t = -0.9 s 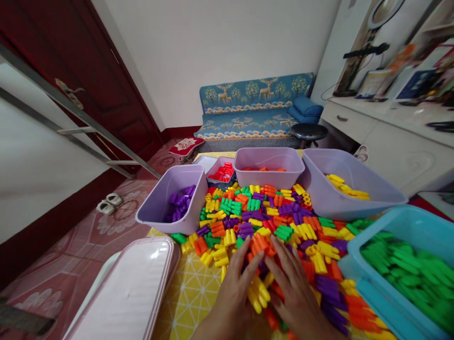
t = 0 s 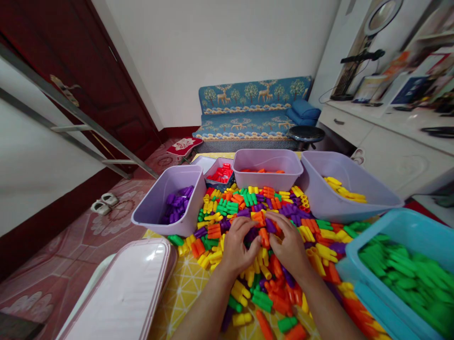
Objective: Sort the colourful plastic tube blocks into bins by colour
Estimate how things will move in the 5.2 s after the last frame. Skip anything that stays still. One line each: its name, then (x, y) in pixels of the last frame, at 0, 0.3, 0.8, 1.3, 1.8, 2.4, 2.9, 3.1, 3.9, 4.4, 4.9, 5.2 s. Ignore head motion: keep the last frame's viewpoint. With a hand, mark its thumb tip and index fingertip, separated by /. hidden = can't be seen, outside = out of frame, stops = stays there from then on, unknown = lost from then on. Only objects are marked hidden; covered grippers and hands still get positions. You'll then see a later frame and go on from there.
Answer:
orange tube block: (258, 219) (258, 222) (258, 226) (257, 227) (265, 165) hidden hidden hidden hidden hidden hidden hidden
orange tube block: hidden (268, 192) (268, 192) (268, 192) (268, 192) (267, 194) (269, 210) (260, 215) (265, 167) hidden hidden hidden
left hand: (259, 237)/(261, 225) (257, 234)/(261, 228) (255, 232)/(258, 225) (253, 232)/(255, 219) (252, 231)/(258, 224) (251, 231)/(259, 225) (255, 234)/(250, 211) (259, 237)/(250, 212) (252, 232)/(257, 225) (252, 232)/(257, 225) (243, 229)/(246, 218) (243, 226)/(239, 212)
right hand: (275, 233)/(265, 216) (264, 229)/(257, 212) (261, 229)/(259, 223) (262, 233)/(258, 221) (279, 201)/(283, 186) (269, 202)/(266, 187) (262, 210)/(261, 205) (261, 213)/(256, 208) (284, 203)/(289, 190) (289, 224)/(306, 215) (252, 224)/(253, 211) (264, 224)/(258, 208)

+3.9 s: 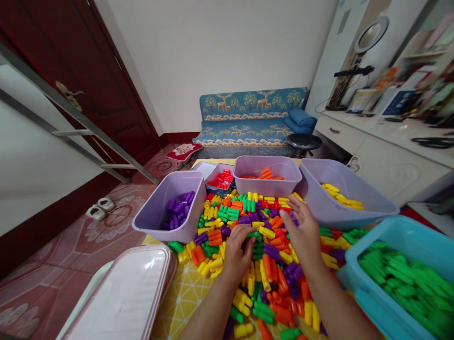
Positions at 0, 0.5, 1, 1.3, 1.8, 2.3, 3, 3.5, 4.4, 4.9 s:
purple tube block: hidden hidden (249, 216) (251, 218) (251, 218) (248, 219) (253, 227) (190, 204) hidden hidden
green tube block: hidden hidden hidden hidden hidden hidden hidden hidden (250, 229) (264, 232)
left hand: (254, 238)/(259, 231) (254, 239)/(259, 231) (245, 235)/(247, 223) (244, 232)/(241, 217) (244, 239)/(246, 221) (252, 236)/(248, 217) (252, 236)/(250, 231) (194, 211)/(196, 204) (246, 239)/(251, 219) (256, 231)/(256, 231)
right hand: (284, 209)/(289, 196) (290, 230)/(306, 221) (254, 230)/(254, 217) (265, 230)/(259, 214) (261, 231)/(254, 217) (259, 235)/(250, 223) (261, 236)/(257, 221) (262, 236)/(260, 223) (262, 235)/(261, 220) (262, 233)/(266, 216)

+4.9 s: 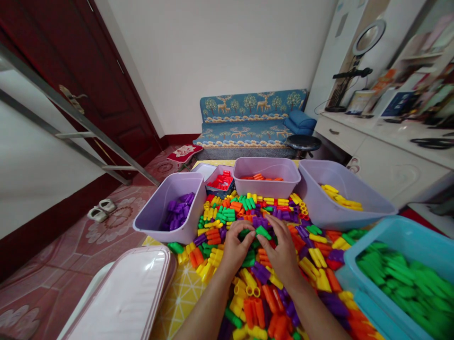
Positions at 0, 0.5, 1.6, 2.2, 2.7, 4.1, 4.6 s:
yellow tube block: hidden hidden (286, 234) (261, 223) (261, 226) hidden hidden
purple tube block: hidden hidden (259, 231) (247, 229) (246, 231) hidden hidden
left hand: (255, 232)/(254, 232) (257, 235)/(259, 227) (246, 234)/(249, 219) (246, 233)/(247, 225) (248, 232)/(251, 226) (249, 233)/(253, 222) (248, 231)/(254, 227)
right hand: (261, 234)/(265, 217) (263, 236)/(265, 224) (278, 229)/(278, 220) (260, 228)/(263, 219) (260, 233)/(260, 224) (257, 232)/(248, 226) (375, 236)/(348, 215)

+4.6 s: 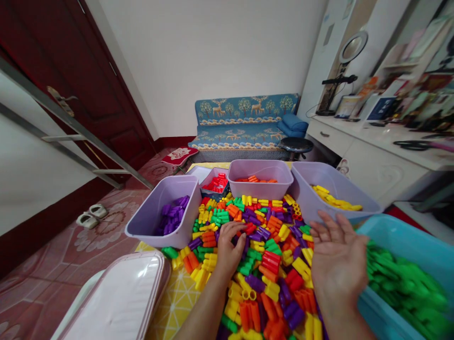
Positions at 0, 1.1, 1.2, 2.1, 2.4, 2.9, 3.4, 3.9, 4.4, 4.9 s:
yellow tube block: hidden (243, 228) (238, 227) (250, 231) (294, 198) hidden hidden hidden hidden hidden
purple tube block: hidden hidden hidden hidden hidden hidden (260, 223) (246, 226) (231, 223) (167, 209)
left hand: (244, 234)/(249, 228) (241, 232)/(241, 224) (236, 229)/(237, 224) (239, 230)/(240, 226) (238, 230)/(241, 228) (238, 229)/(240, 228) (240, 230)/(242, 225) (244, 232)/(242, 220) (232, 226)/(230, 219) (176, 206)/(178, 195)
right hand: (362, 234)/(337, 215) (252, 240)/(244, 219) (251, 239)/(244, 219) (255, 232)/(252, 228) (294, 205)/(289, 203) (276, 226)/(279, 215) (260, 227)/(256, 212) (249, 228)/(244, 220) (246, 233)/(243, 225) (246, 236)/(241, 231)

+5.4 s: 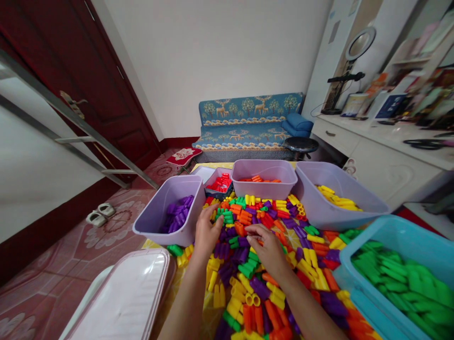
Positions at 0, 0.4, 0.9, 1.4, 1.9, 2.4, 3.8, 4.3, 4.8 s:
green tube block: (226, 216) (243, 222) (250, 221) (255, 220) (434, 242) hidden hidden hidden hidden
green tube block: hidden hidden hidden (241, 224) (243, 229) (242, 223) (259, 232) hidden hidden
left hand: (223, 216)/(220, 205) (242, 229)/(246, 212) (251, 224)/(255, 222) (245, 228)/(248, 214) (249, 230)/(255, 222) (242, 226)/(240, 213) (254, 231)/(253, 226) (252, 229)/(252, 224) (248, 227)/(251, 225)
right hand: (249, 237)/(244, 232) (251, 233)/(251, 221) (253, 232)/(253, 219) (259, 229)/(259, 220) (351, 241)/(409, 233) (274, 233)/(278, 219) (261, 235)/(260, 230) (376, 248)/(349, 224) (281, 214)/(289, 201)

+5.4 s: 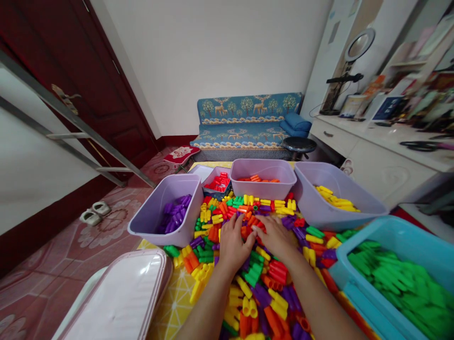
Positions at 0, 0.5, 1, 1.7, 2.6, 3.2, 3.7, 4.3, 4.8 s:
orange tube block: hidden hidden hidden hidden (258, 234) (255, 228) (251, 167) hidden hidden
orange tube block: hidden hidden hidden hidden hidden hidden hidden (261, 218) (251, 232)
left hand: (253, 232)/(245, 214) (227, 319)/(229, 265) outside/(240, 291) (246, 236)/(245, 203) (245, 239)/(247, 227) (246, 238)/(246, 222) (245, 239)/(247, 225) (247, 239)/(245, 221) (247, 238)/(248, 226)
right hand: (256, 224)/(256, 216) outside/(313, 297) (291, 329)/(282, 298) (270, 231)/(267, 208) (269, 227)/(274, 210) (263, 230)/(257, 222) (268, 205)/(266, 198) (256, 219)/(254, 209) (253, 233)/(251, 227)

